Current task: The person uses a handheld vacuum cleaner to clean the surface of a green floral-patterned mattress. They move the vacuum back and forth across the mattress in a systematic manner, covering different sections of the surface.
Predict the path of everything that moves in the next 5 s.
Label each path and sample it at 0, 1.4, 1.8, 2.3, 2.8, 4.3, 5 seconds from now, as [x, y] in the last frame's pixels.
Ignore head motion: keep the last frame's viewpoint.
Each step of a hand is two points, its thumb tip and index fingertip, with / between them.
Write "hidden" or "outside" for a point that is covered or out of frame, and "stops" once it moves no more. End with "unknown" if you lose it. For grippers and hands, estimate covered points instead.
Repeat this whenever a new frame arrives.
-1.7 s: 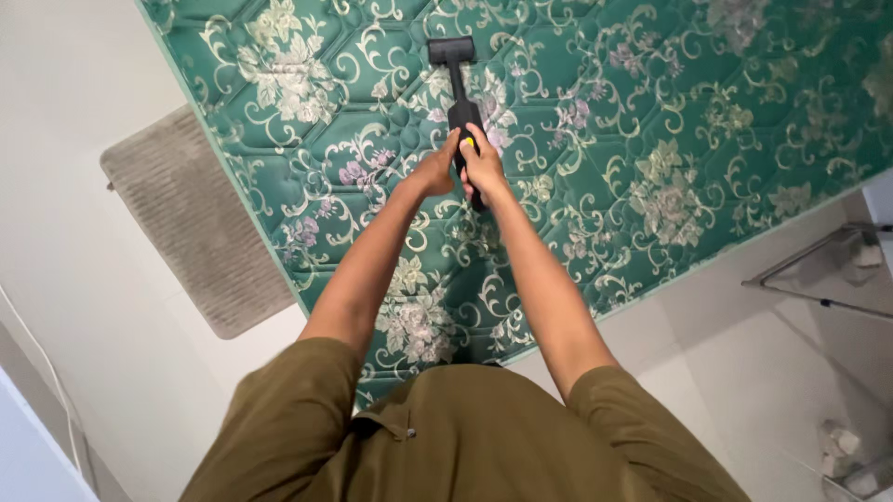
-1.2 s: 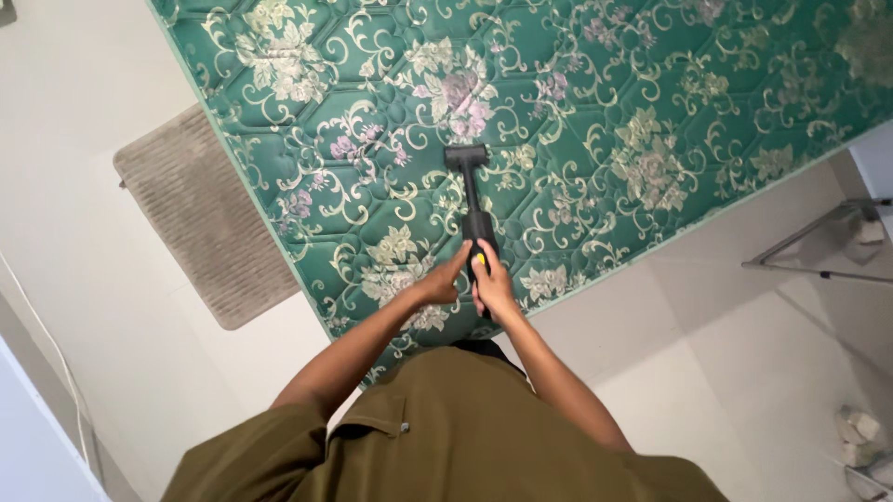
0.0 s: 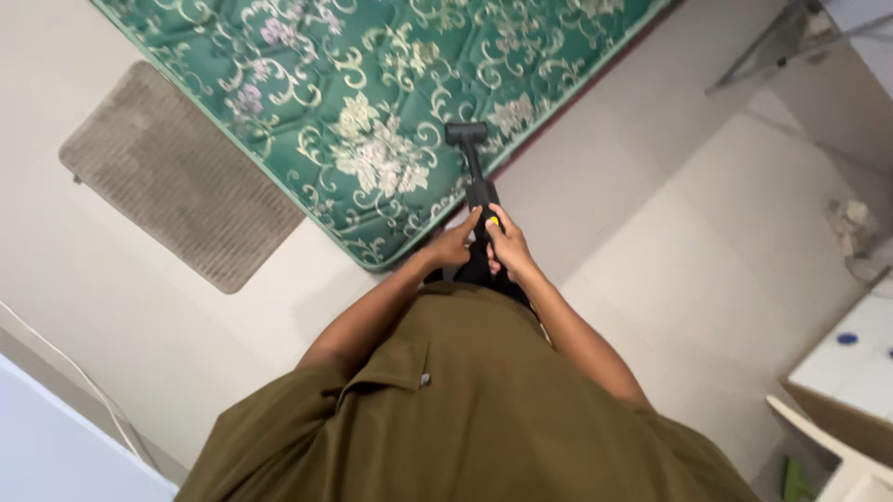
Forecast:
black handheld vacuum cleaner: [481, 195] [506, 200] [517, 153] [529, 99] [561, 114] [536, 44] [524, 16]
left hand: [468, 251]/[476, 211] [485, 260]/[502, 212] [509, 209]/[517, 160] [536, 156]/[520, 114] [565, 174]/[554, 120] [547, 101]/[528, 65] [529, 77]/[519, 36]
right hand: [489, 223]/[490, 206] [516, 224]/[517, 206] [526, 174]/[525, 156] [542, 123]/[534, 108] [575, 135]/[565, 121] [558, 59]/[548, 47] [552, 29]/[539, 19]

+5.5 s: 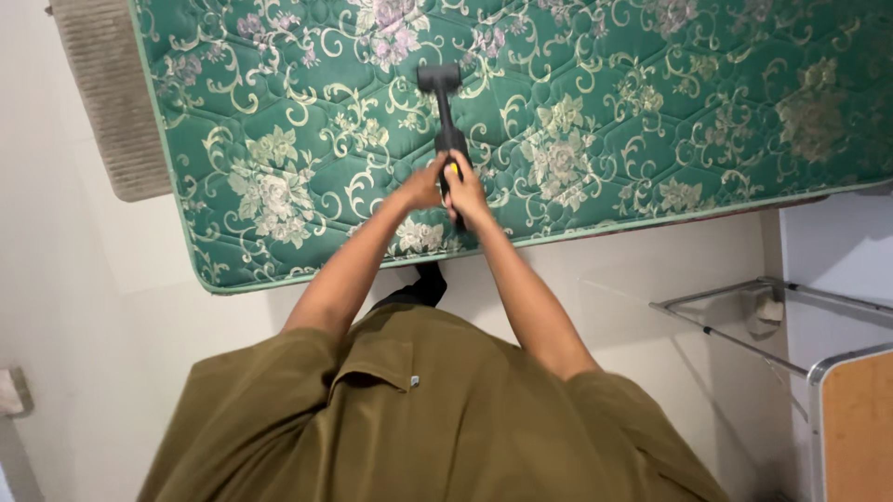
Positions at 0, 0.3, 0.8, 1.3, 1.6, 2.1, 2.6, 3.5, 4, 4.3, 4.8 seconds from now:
black handheld vacuum cleaner: [451, 142] [458, 180] [450, 129] [453, 123] [462, 129] [453, 40] [452, 17] outside outside [491, 10] outside
left hand: [444, 197]/[441, 153] [438, 230]/[459, 193] [445, 179]/[451, 136] [450, 182]/[451, 134] [446, 185]/[459, 144] [463, 108]/[448, 53] [462, 94]/[448, 36] [438, 48]/outside outside [460, 86]/[480, 36] [475, 53]/outside
right hand: [447, 169]/[449, 152] [465, 211]/[465, 192] [454, 153]/[456, 137] [456, 148]/[456, 131] [470, 149]/[469, 133] [457, 58]/[456, 45] [456, 34]/[454, 22] outside outside [494, 26]/[495, 17] outside

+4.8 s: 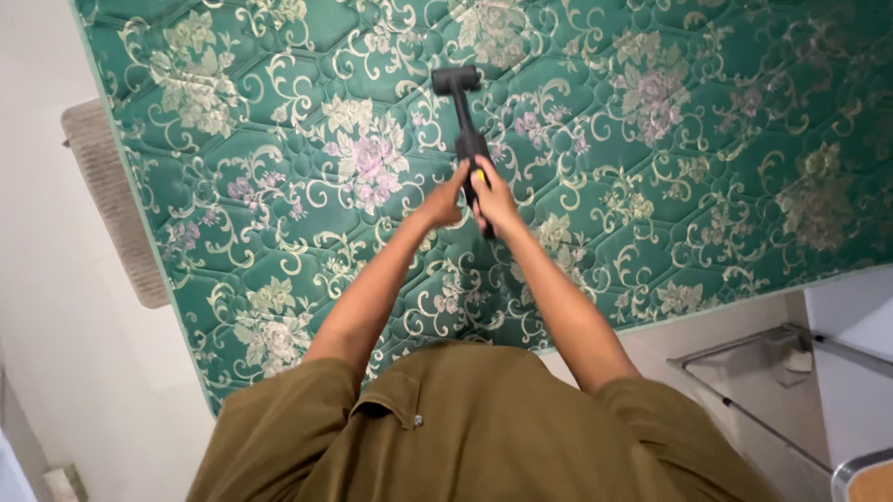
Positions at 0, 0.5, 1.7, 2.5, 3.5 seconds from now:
black handheld vacuum cleaner: [472, 148] [477, 217] [460, 371] [457, 431] [418, 377]
left hand: [454, 209]/[465, 159] [466, 270]/[471, 221] [461, 409]/[460, 369] [464, 452]/[458, 421] [415, 397]/[417, 406]
right hand: [473, 175]/[474, 158] [479, 247]/[478, 227] [469, 418]/[467, 391] [458, 461]/[457, 435] [462, 393]/[456, 376]

